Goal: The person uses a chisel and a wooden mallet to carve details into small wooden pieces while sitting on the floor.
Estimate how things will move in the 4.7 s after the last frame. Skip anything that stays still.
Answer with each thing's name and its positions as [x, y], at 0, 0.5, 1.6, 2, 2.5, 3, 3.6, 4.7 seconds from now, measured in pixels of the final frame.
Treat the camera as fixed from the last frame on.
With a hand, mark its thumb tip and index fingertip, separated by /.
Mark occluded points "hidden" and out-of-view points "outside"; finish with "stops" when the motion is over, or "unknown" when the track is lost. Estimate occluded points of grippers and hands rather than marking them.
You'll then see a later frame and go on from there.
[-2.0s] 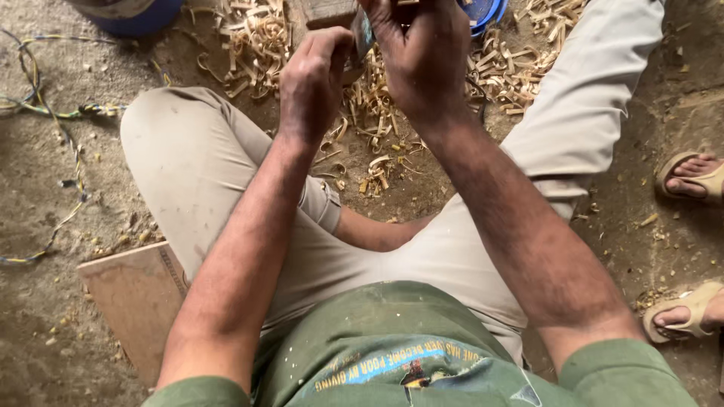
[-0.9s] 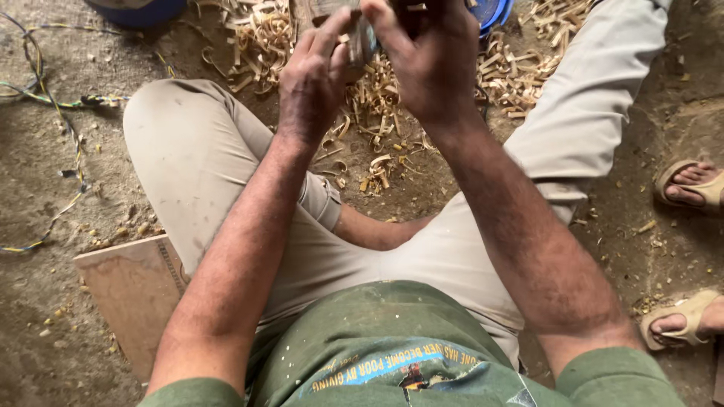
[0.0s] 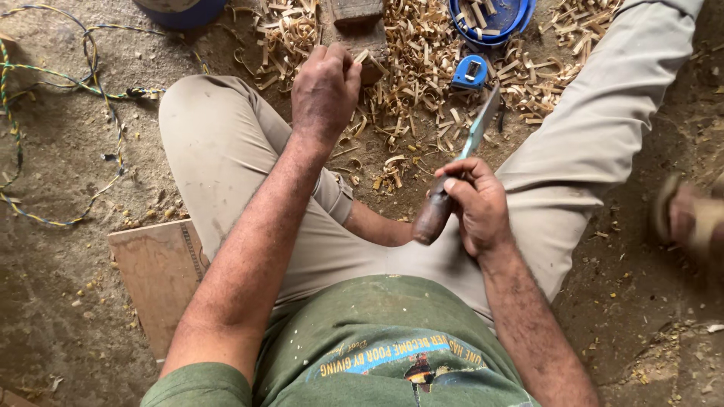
wide chisel with teal blade and dark wooden handle: [465, 153] [459, 141] [384, 142] [385, 142] [383, 141] [383, 139] [375, 113] [419, 131]
small pale wooden peg: [360, 58] [384, 63] [357, 41] [357, 41] [357, 41] [357, 41] hidden [367, 33]
left hand: [354, 67]/[344, 71] [381, 69]/[379, 72] [377, 75]/[377, 97] [379, 77]/[375, 98] [378, 74]/[374, 94] [387, 70]/[327, 55] [374, 41]/[327, 10] [379, 41]/[362, 41]
right hand: [449, 182]/[449, 169] [447, 180]/[458, 152] [396, 185]/[397, 162] [397, 184]/[397, 161] [396, 180]/[397, 158] [390, 177]/[396, 143] [379, 145]/[384, 115] [423, 165]/[433, 136]

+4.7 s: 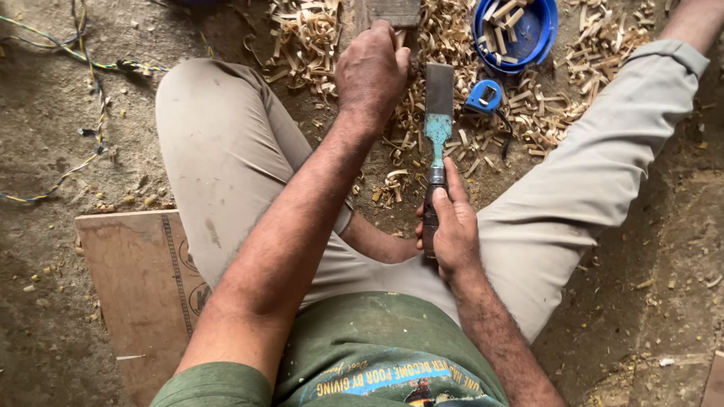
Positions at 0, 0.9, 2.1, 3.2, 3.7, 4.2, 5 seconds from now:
wide chisel with teal blade and dark wooden handle: [438, 153] [439, 152] [407, 154] [406, 150] [407, 117] [450, 157] [472, 169]
small pale wooden peg: [399, 40] [390, 53] [399, 52] [399, 52] [399, 52] [399, 52] [420, 88]
left hand: [408, 47]/[389, 44] [396, 61]/[375, 44] [408, 82]/[351, 39] [417, 70]/[364, 37] [410, 42]/[359, 22] [393, 85]/[385, 69] [412, 92]/[398, 91]
right hand: [439, 190]/[450, 158] [438, 191]/[449, 158] [415, 197]/[419, 162] [411, 190]/[416, 155] [413, 153]/[416, 120] [470, 196]/[464, 163] [485, 202]/[484, 171]

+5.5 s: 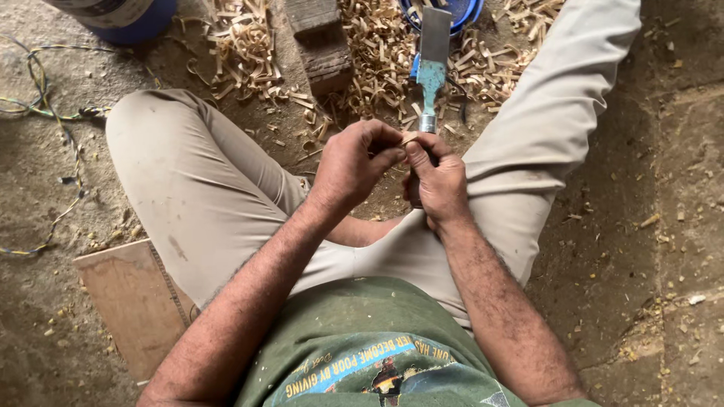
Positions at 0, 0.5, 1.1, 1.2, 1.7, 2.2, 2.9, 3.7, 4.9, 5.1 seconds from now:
wide chisel with teal blade and dark wooden handle: [429, 106] [430, 113] [398, 99] [396, 106] [351, 143] [355, 146] [354, 147] [348, 138] [339, 111] [341, 111]
small pale wooden peg: [407, 138] [394, 129] [352, 83] [345, 75] [310, 35] stops
left hand: [403, 151]/[397, 137] [393, 142]/[387, 139] [323, 41]/[320, 43] [322, 32]/[318, 36] [337, 74]/[333, 87] [339, 81]/[339, 91] [340, 82]/[338, 93] [336, 75]/[332, 91] [323, 36]/[254, 23] [327, 39]/[302, 17]
right hand: [413, 148]/[409, 142] [404, 146]/[405, 129] [393, 155]/[411, 112] [391, 153]/[409, 115] [366, 187]/[370, 154] [371, 186]/[373, 155] [371, 187]/[372, 157] [364, 174]/[364, 145] [349, 146]/[350, 117] [354, 148]/[355, 118]

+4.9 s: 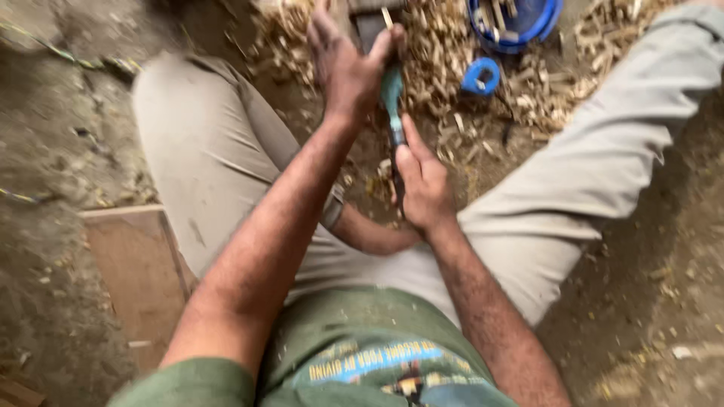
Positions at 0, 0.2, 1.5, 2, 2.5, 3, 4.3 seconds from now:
wide chisel with teal blade and dark wooden handle: [394, 115] [396, 115] [402, 146] [399, 145] [395, 109] [394, 112] [443, 121]
small pale wooden peg: [387, 18] [387, 18] [387, 18] [387, 18] [387, 18] hidden [357, 59]
left hand: [391, 31]/[320, 4] [393, 35]/[372, 5] [407, 66]/[341, 19] [412, 62]/[340, 10] [411, 11]/outside [403, 33]/outside [362, 72]/[363, 63]
right hand: [400, 155]/[404, 124] [406, 159]/[409, 125] [412, 194]/[419, 159] [404, 190]/[412, 156] [399, 153]/[409, 120] [400, 154]/[405, 120] [436, 177]/[457, 131]

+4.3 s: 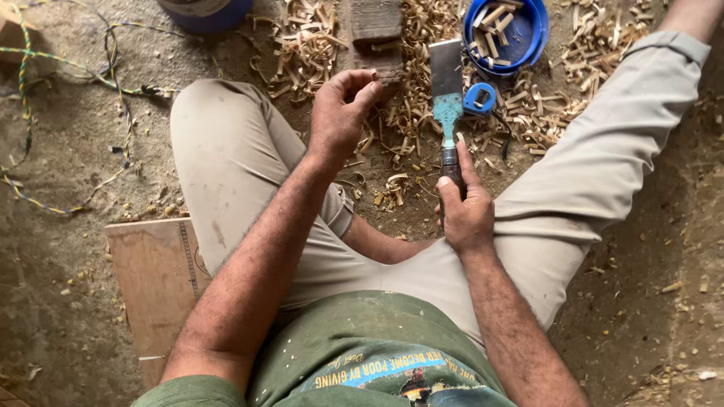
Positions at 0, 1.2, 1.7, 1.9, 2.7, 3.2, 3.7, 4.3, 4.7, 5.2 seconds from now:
wide chisel with teal blade and dark wooden handle: [448, 131] [453, 130] [440, 130] [445, 131] [397, 157] [393, 127] [418, 148] [406, 159] [404, 157] [402, 150]
small pale wooden peg: [373, 76] [348, 76] [373, 53] [380, 49] [381, 56] stops
left hand: [376, 88]/[377, 81] [359, 89]/[350, 78] [384, 63]/[370, 67] [388, 55]/[371, 60] [403, 89]/[342, 54] [402, 49]/[333, 22] [378, 63]/[332, 44] [408, 93]/[347, 59] [408, 91]/[347, 55] [415, 80]/[350, 40]
right hand: [442, 181]/[460, 140] [443, 178]/[468, 147] [435, 181]/[455, 151] [431, 181]/[458, 148] [405, 200]/[413, 170] [399, 166]/[407, 138] [429, 194]/[435, 166] [416, 201]/[421, 172] [414, 199]/[421, 171] [404, 191]/[415, 162]

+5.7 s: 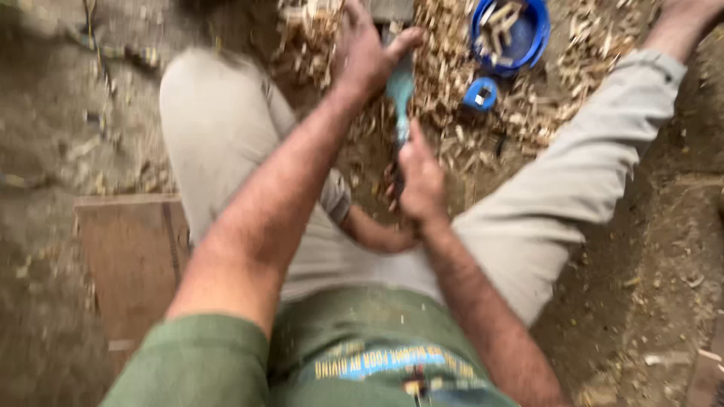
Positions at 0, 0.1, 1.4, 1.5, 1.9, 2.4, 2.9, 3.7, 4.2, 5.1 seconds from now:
wide chisel with teal blade and dark wooden handle: [403, 119] [415, 128] [432, 133] [469, 140] [475, 148] [471, 145] [435, 160] [406, 153] [399, 122] [454, 136]
small pale wooden peg: hidden hidden [371, 49] [375, 54] [380, 60] [397, 50] [402, 47] [402, 47] hidden hidden
left hand: [409, 41]/[345, 3] [401, 46]/[342, 4] [354, 42]/[351, 38] [368, 48]/[360, 43] [366, 53]/[353, 54] [386, 54]/[378, 58] [392, 45]/[359, 32] [420, 76]/[349, 27] [416, 41]/[364, 5] [428, 73]/[426, 73]
right hand: [409, 144]/[415, 117] [435, 164]/[433, 139] [432, 178]/[446, 146] [461, 187]/[478, 157] [467, 193]/[484, 163] [464, 190]/[480, 161] [441, 212]/[447, 178] [410, 203]/[419, 169] [403, 166]/[413, 135] [442, 172]/[462, 161]

